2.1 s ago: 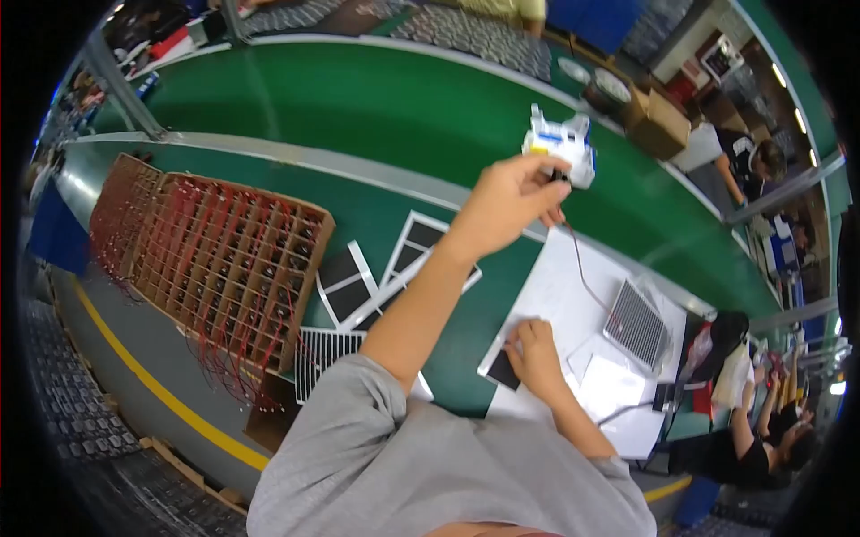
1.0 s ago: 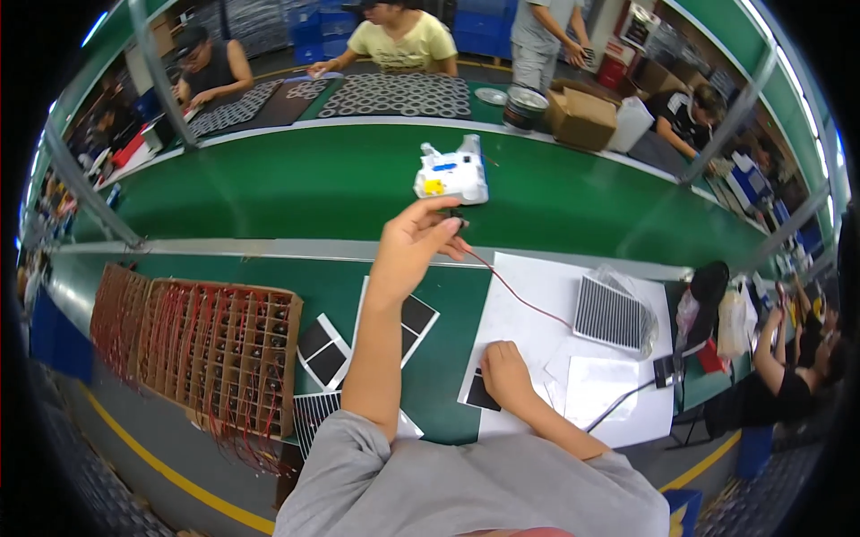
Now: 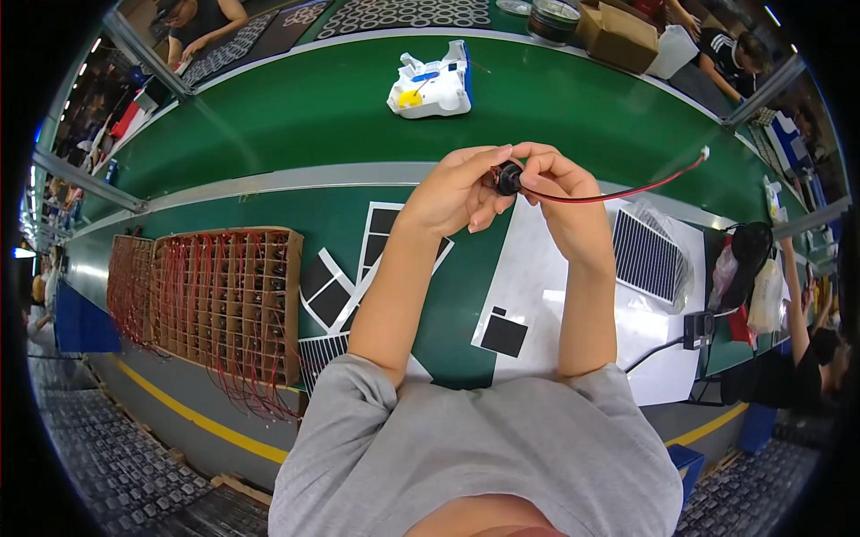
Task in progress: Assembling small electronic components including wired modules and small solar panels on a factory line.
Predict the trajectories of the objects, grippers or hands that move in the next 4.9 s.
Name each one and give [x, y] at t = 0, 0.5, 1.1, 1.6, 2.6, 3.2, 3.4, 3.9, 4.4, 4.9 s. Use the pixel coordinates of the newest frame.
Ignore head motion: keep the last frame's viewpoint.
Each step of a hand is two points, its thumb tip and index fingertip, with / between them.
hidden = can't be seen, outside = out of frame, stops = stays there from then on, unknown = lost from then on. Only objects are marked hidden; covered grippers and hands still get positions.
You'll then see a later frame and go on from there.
small round black speaker with red and black wires: [507, 177] [512, 180] [533, 169] [554, 163] [185, 245] hidden hidden hidden hidden hidden
left hand: [499, 142]/[520, 175] [506, 144]/[515, 176] [524, 147]/[538, 173] [540, 150]/[545, 165] [178, 231]/[188, 217] [215, 311]/[207, 309] [221, 299]/[207, 300] [213, 299]/[213, 299] [194, 289]/[191, 293] [199, 293]/[196, 297]
right hand: [526, 178]/[526, 179] [529, 178]/[530, 180] [561, 163]/[546, 154] [572, 156]/[533, 137] [378, 344]/[365, 338] [377, 343]/[367, 342] [380, 338]/[369, 340] stops

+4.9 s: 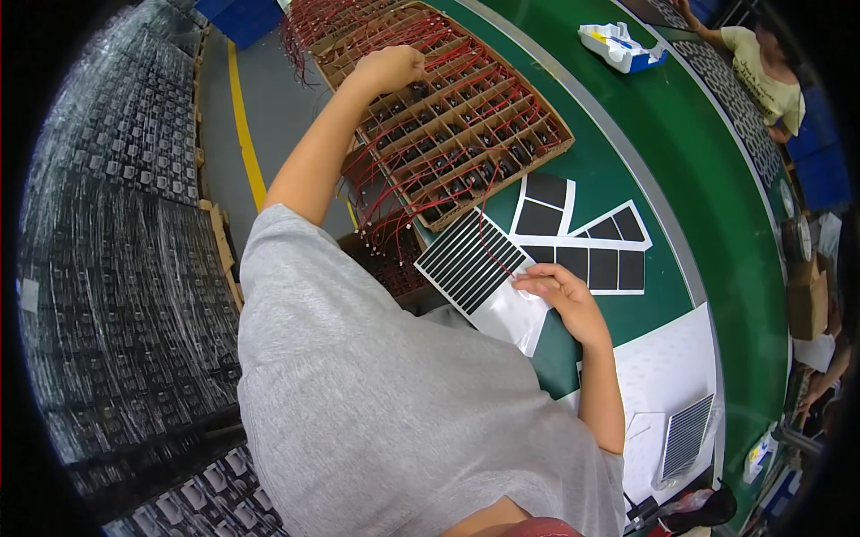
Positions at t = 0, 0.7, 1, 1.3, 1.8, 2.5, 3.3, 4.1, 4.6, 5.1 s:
small round black speaker with red and black wires: [418, 89] [408, 91] [413, 82] [428, 32] [735, 146] [704, 172] [697, 153] [691, 177] [721, 236] [738, 283]
thin black adhesive foam strip: hidden hidden hidden hidden hidden hidden hidden [665, 329] [703, 339] [713, 367]
left hand: [420, 73]/[412, 72] [427, 54]/[417, 61] [421, 52]/[409, 55] outside/[438, 7] [754, 101]/[744, 106] [719, 147]/[726, 146] [708, 127]/[718, 124] [709, 154]/[717, 169] [715, 232]/[730, 221] [734, 275]/[743, 269]

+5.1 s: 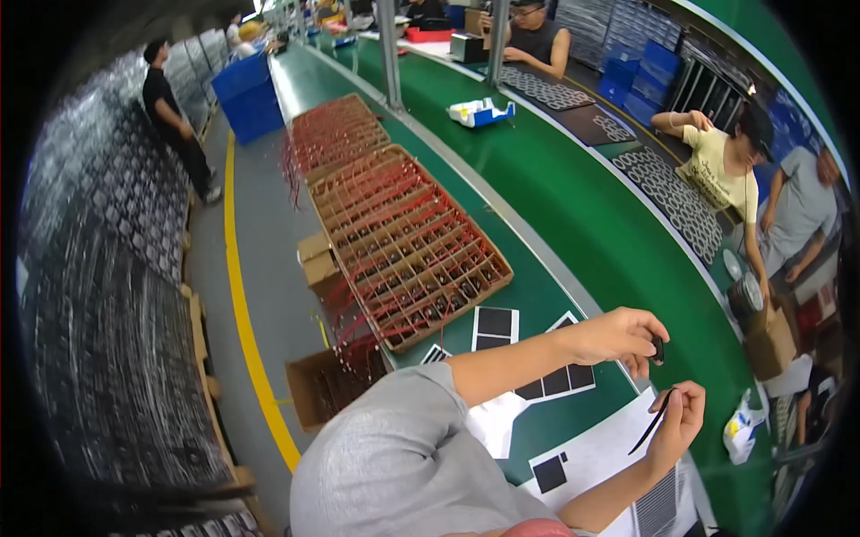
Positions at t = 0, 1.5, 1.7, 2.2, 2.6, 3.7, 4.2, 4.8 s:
small round black speaker with red and black wires: [657, 350] [649, 338] [649, 346] [647, 354] [652, 346] [631, 361] [635, 359] [633, 353]
left hand: [651, 346]/[662, 338] [651, 341]/[657, 331] [650, 349]/[656, 341] [647, 357]/[653, 353] [653, 348]/[655, 349] [634, 366]/[641, 358] [633, 366]/[646, 355] [632, 356]/[643, 349]
right hand: [676, 388]/[675, 388] [663, 390]/[668, 376] [661, 388]/[664, 374] [655, 388]/[658, 375] [658, 389]/[662, 374] [646, 396]/[654, 379] stops

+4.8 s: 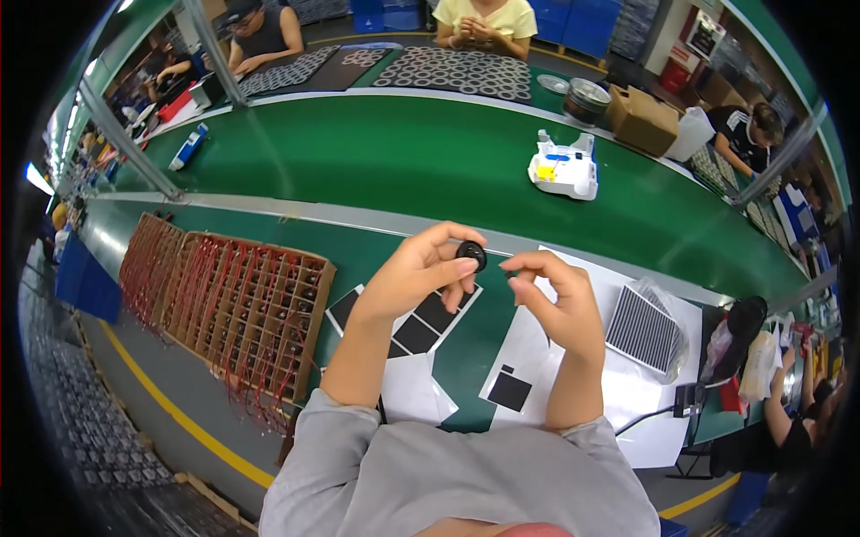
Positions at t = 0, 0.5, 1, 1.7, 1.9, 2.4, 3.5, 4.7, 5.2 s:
small round black speaker with red and black wires: [470, 256] [471, 252] [479, 260] [481, 263] [483, 253] [493, 261] stops
thin black adhesive foam strip: [535, 309] [531, 312] [534, 313] [534, 319] [537, 317] [529, 292] [527, 302] stops
left hand: [468, 262]/[481, 242] [476, 266]/[480, 236] [472, 261]/[484, 240] [481, 268]/[487, 243] [477, 262]/[488, 237] [484, 259]/[495, 247] [490, 253]/[488, 255] [484, 248]/[486, 252] unknown
right hand: [514, 284]/[510, 265] [513, 284]/[508, 267] [514, 288]/[510, 266] [510, 288]/[515, 280] [512, 285]/[518, 277] [514, 277]/[517, 264] [512, 266]/[514, 264] stops

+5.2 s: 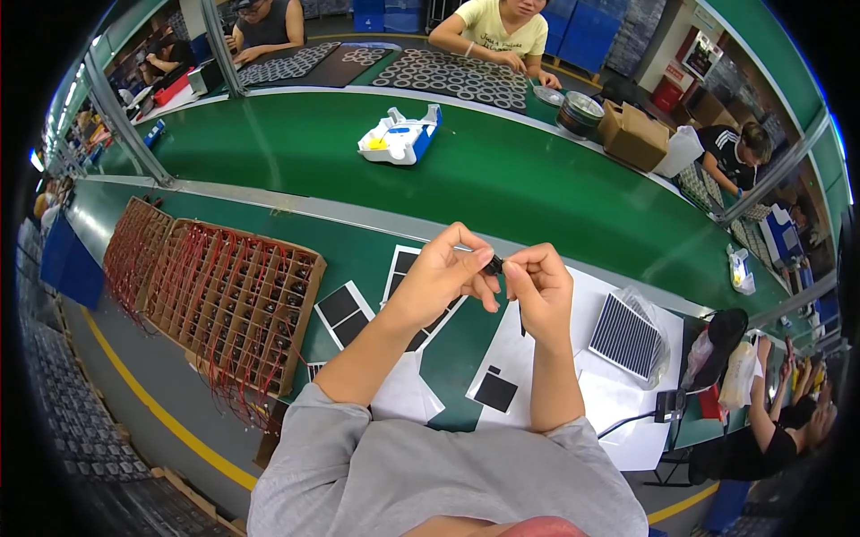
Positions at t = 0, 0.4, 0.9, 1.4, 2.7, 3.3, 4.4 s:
small round black speaker with red and black wires: [493, 266] [492, 270] [494, 267] [491, 269] [482, 250] [484, 255] [482, 260]
thin black adhesive foam strip: [520, 306] [517, 311] [516, 307] [515, 308] [494, 267] [501, 261] [492, 268]
right hand: [509, 267]/[511, 264] [507, 272]/[509, 269] [512, 268]/[513, 264] [504, 272]/[508, 267] [498, 279]/[507, 280] [498, 277]/[512, 279] [492, 273]/[506, 272]

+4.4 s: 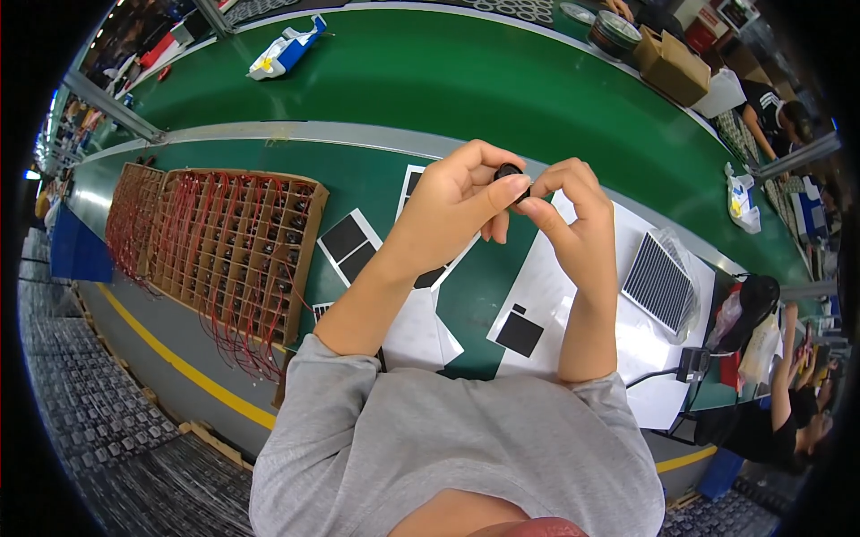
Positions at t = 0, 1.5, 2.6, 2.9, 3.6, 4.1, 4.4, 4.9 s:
small round black speaker with red and black wires: [512, 184] [533, 184] [518, 180] [519, 175] [527, 185] [513, 185] [512, 185] [516, 191]
left hand: [518, 180]/[518, 170] [525, 169]/[523, 173] [533, 172]/[516, 176] [532, 175]/[515, 176] [527, 160]/[513, 172] [516, 176]/[502, 169] [506, 158]/[500, 169] [520, 175]/[504, 172]
right hand: [524, 200]/[541, 199] [529, 196]/[544, 205] [534, 193]/[544, 207] [536, 189]/[545, 205] [541, 189]/[550, 203] [523, 199]/[532, 203] stops

